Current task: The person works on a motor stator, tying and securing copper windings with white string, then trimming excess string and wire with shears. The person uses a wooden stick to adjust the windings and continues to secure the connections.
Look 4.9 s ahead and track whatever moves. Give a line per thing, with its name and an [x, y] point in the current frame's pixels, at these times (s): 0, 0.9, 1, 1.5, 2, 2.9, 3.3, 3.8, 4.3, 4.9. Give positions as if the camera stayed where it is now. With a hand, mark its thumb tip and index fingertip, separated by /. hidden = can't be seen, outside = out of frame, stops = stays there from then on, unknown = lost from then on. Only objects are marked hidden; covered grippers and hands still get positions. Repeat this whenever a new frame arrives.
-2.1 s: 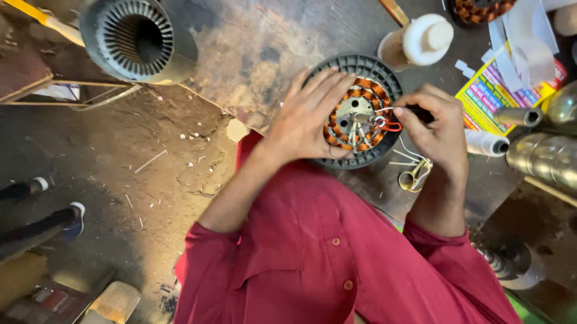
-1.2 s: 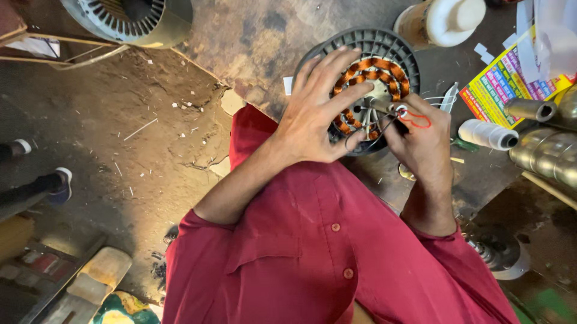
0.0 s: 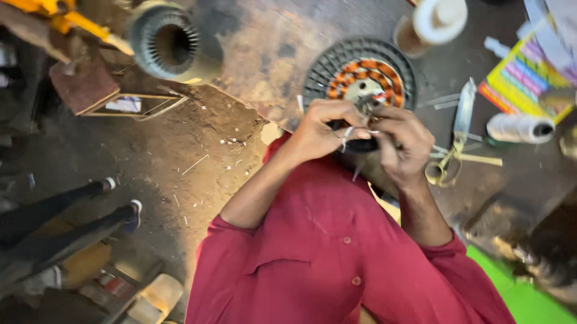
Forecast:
copper-wound stator with shaft and leads: [365, 92] [373, 107] [371, 102] [387, 86] [387, 86] [387, 86] [379, 83] [361, 92] [385, 89] [390, 100]
length of white string: [350, 133] [375, 124] [374, 128] [362, 105] [386, 112] [366, 99] [366, 99] [366, 99] [366, 99] [382, 115]
left hand: [369, 137]/[359, 130] [391, 123]/[392, 110] [396, 121]/[392, 110] [343, 113]/[341, 105] [367, 142]/[360, 137] [342, 125]/[347, 83] [359, 119]/[354, 54] [342, 154]/[334, 93] [358, 137]/[348, 94] [376, 163]/[371, 156]
right hand: [384, 128]/[383, 124] [407, 109]/[414, 105] [395, 121]/[403, 110] [434, 103]/[437, 107] [467, 119]/[453, 127] [433, 54]/[439, 36] [424, 114]/[459, 73] [459, 98]/[535, 46] [400, 117]/[420, 90] [397, 161]/[405, 156]

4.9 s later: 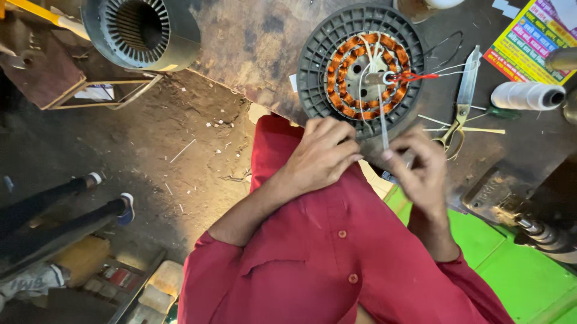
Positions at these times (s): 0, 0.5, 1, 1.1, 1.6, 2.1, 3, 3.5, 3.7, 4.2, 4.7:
copper-wound stator with shaft and leads: [369, 76] [369, 76] [369, 76] [369, 76] [369, 76] [369, 76] [369, 76] [369, 76] [369, 76] [369, 76] [338, 89]
length of white string: [362, 108] [365, 117] [356, 105] [365, 112] [365, 105] [375, 105] [398, 79] [389, 90] [375, 100] [347, 114] [326, 104]
left hand: [358, 158]/[353, 151] [350, 126]/[355, 117] [344, 132]/[353, 120] [351, 139]/[356, 128] [343, 128]/[363, 111] [343, 127]/[365, 105] [358, 132]/[357, 128] [361, 112]/[365, 96] [353, 109]/[358, 102] [342, 110]/[344, 105] [320, 109]/[322, 104]
right hand: [381, 153]/[389, 148] [357, 144]/[361, 139] [360, 115]/[364, 107] [364, 123]/[373, 114] [379, 123]/[389, 126] [407, 99]/[416, 105] [407, 119]/[405, 126] [401, 122]/[401, 124] [389, 120]/[390, 122] [343, 136]/[342, 129] [335, 106]/[331, 95]

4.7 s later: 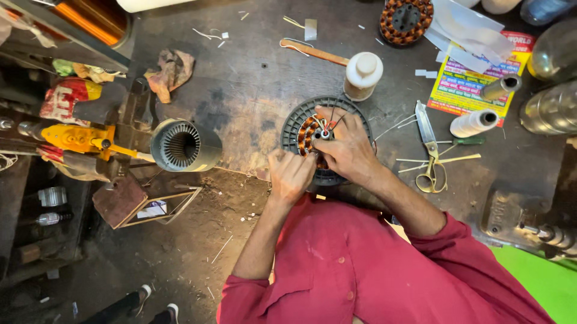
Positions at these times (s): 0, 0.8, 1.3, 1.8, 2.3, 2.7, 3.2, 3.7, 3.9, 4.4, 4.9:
copper-wound stator with shaft and leads: [323, 140] [341, 139] [341, 139] [327, 139] [345, 127] [346, 131] [348, 132] [352, 136] [351, 138] [339, 131] [333, 127]
brass-handled shears: [431, 150] [431, 150] [431, 150] [431, 150] [446, 163] [429, 201] [412, 206] [360, 167] [358, 165] [410, 189] [380, 188]
length of white string: [314, 148] [337, 154] [339, 160] [306, 130] [328, 122] [316, 123] [313, 123] [313, 126] [311, 129] [332, 124] [332, 124]
left hand: [315, 157]/[315, 153] [318, 154]/[324, 153] [328, 163]/[324, 167] [341, 159]/[313, 127] [340, 140]/[335, 131] [338, 142]/[334, 138] [339, 147]/[336, 143] [349, 155]/[345, 149] [348, 159]/[345, 151] [299, 95]/[293, 71] [337, 115]/[343, 85]
right hand: [325, 152]/[318, 144] [351, 166]/[359, 166] [354, 169]/[354, 169] [382, 197]/[378, 192] [450, 179]/[454, 188] [482, 213]/[441, 233] [457, 224]/[441, 238] [395, 194]/[375, 198] [380, 188]/[373, 197] [431, 235]/[410, 218] [425, 216]/[392, 217]

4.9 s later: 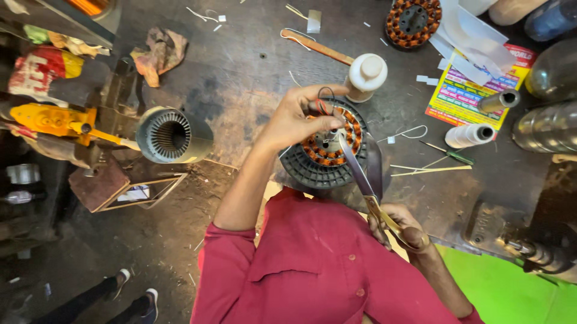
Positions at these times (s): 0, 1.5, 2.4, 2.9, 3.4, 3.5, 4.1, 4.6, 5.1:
copper-wound stator with shaft and leads: [332, 135] [325, 140] [361, 144] [380, 149] [355, 148] [348, 146] [336, 148] [342, 144] [345, 144]
brass-handled shears: [372, 200] [394, 194] [423, 193] [437, 186] [413, 169] [404, 165] [390, 170] [395, 157] [407, 182]
left hand: [340, 126]/[348, 96] [341, 142]/[346, 118] [392, 151]/[398, 142] [413, 150]/[414, 147] [386, 152]/[390, 145] [377, 151]/[380, 144] [352, 143]/[354, 135] [369, 154]/[373, 143] [363, 146]/[363, 139]
right hand: [414, 232]/[380, 227] [438, 235]/[388, 222] [397, 227]/[404, 204] [393, 210]/[416, 196] [383, 189]/[405, 184] [379, 183]/[402, 181] [373, 218]/[392, 177] [380, 175]/[401, 173] [389, 227]/[403, 187]

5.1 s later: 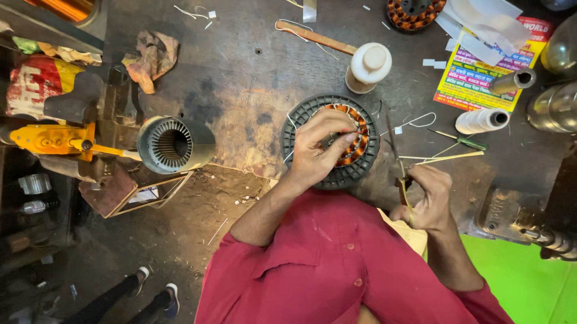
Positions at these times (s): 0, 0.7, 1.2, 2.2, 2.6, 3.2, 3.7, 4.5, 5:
copper-wound stator with shaft and leads: [338, 135] [336, 137] [337, 138] [336, 143] [340, 138] [335, 140] [337, 151] [267, 0] [277, 7]
brass-handled shears: [400, 169] [380, 156] [403, 160] [389, 148] [427, 140] [396, 147] stops
left hand: [354, 136]/[352, 129] [354, 145]/[356, 137] [348, 137]/[348, 124] [358, 145]/[359, 136] [357, 145]/[358, 106] [345, 144]/[349, 114] [199, 97]/[192, 91] [230, 127]/[220, 112] [231, 128]/[223, 116]
right hand: [388, 216]/[401, 174] [370, 197]/[394, 170] [393, 188]/[397, 156] [380, 163]/[404, 158] [414, 156]/[412, 157] [350, 164]/[353, 139] [339, 158]/[337, 146] outside unknown

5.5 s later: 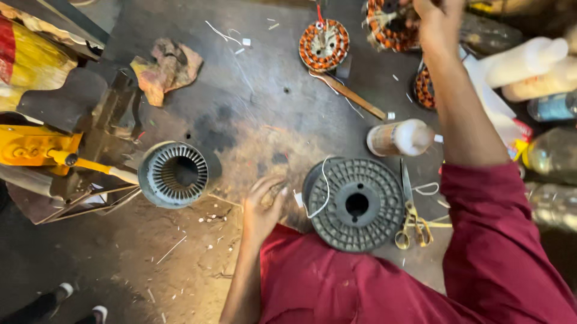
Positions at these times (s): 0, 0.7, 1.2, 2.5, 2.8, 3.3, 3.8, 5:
copper-wound stator with shaft and leads: [394, 24] [401, 254] [395, 276] [391, 285] [388, 274] [380, 267] [386, 264] [401, 281]
brass-handled shears: [409, 209] [409, 209] [425, 214] [402, 255] [401, 258] [376, 205] [398, 239] [425, 273]
left hand: [284, 189]/[281, 178] [391, 247]/[396, 224] [406, 241]/[409, 239] [395, 242]/[420, 243] [394, 233]/[417, 234] [393, 242]/[397, 225] [393, 241]/[398, 238] [392, 248]/[394, 240]
right hand: outside [422, 236]/[428, 214] [428, 251]/[438, 239] outside/[408, 303] outside/[408, 308] [398, 295]/[379, 259] [402, 307]/[417, 270] outside/[432, 292]

